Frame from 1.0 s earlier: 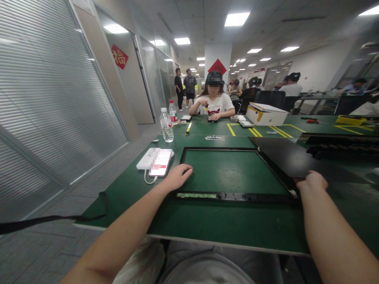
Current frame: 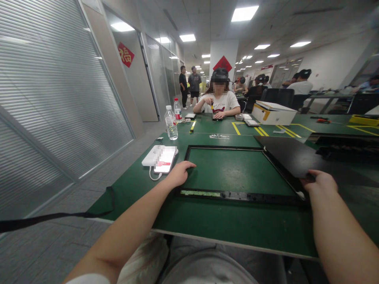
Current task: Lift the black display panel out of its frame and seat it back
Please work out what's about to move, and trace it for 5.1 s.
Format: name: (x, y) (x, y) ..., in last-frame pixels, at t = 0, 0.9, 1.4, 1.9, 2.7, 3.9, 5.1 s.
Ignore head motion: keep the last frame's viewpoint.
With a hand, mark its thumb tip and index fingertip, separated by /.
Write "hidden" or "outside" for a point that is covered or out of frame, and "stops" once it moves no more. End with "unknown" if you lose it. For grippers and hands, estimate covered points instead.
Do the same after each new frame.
black display panel: (309, 158) (281, 147) (256, 152) (234, 155) (225, 159) (229, 165) (229, 166)
left hand: (186, 173)/(197, 168) (187, 162)/(192, 158) (186, 157)/(187, 154) (181, 154)/(183, 151) (182, 154)/(184, 151) (193, 162)/(194, 159) (193, 162)/(191, 158)
right hand: (305, 174)/(315, 171) (310, 162)/(316, 157) (309, 160)/(311, 156) (281, 164)/(279, 160) (279, 164)/(276, 161) (281, 168)/(281, 167) (276, 167)/(274, 170)

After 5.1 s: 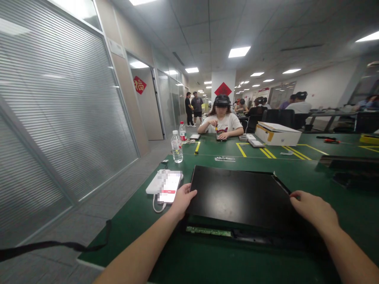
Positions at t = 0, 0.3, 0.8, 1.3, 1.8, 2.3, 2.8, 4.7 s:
right hand: (290, 197)/(289, 199) (291, 197)/(291, 199) (288, 198)/(288, 201) (289, 197)/(289, 202) (290, 198)/(289, 202) (295, 195)/(295, 199) (299, 204)/(293, 201) unknown

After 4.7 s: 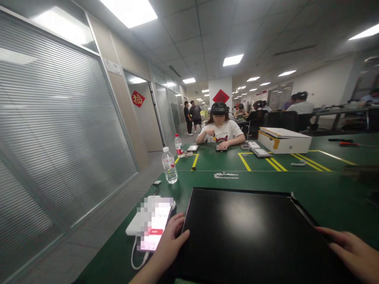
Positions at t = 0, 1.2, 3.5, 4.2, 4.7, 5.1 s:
black display panel: (249, 230) (244, 229) (245, 229) (242, 226) (244, 225) (248, 229)
left hand: (188, 230)/(189, 220) (191, 221)/(191, 212) (193, 223)/(192, 212) (195, 225)/(193, 212) (195, 225)/(194, 211) (193, 232)/(193, 219)

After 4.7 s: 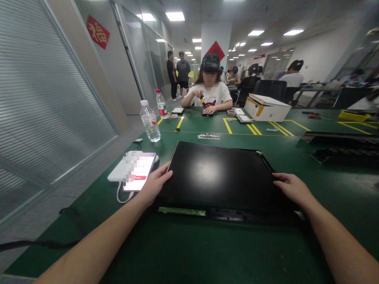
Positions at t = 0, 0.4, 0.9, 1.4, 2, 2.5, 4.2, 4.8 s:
left hand: (176, 171)/(175, 163) (174, 178)/(174, 170) (173, 180)/(173, 174) (174, 180)/(174, 166) (173, 204)/(183, 186) (171, 203)/(183, 189) (165, 176)/(177, 168) (166, 177)/(179, 173)

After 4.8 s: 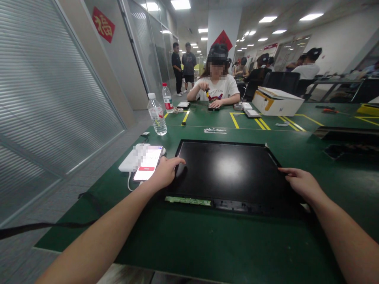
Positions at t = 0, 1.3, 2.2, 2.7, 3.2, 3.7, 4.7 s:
left hand: (173, 169)/(185, 165) (176, 164)/(174, 156) (185, 171)/(181, 157) (184, 168)/(183, 153) (184, 167)/(183, 152) (185, 166)/(185, 150) (181, 164)/(179, 146)

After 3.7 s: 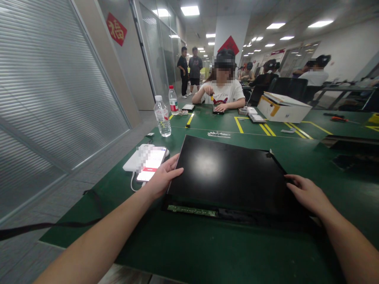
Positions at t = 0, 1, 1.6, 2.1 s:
black display panel: (228, 173) (231, 170) (243, 171) (257, 168)
left hand: (188, 170)/(188, 153) (184, 167)/(182, 149) (179, 164)/(183, 152) (178, 159)/(183, 150)

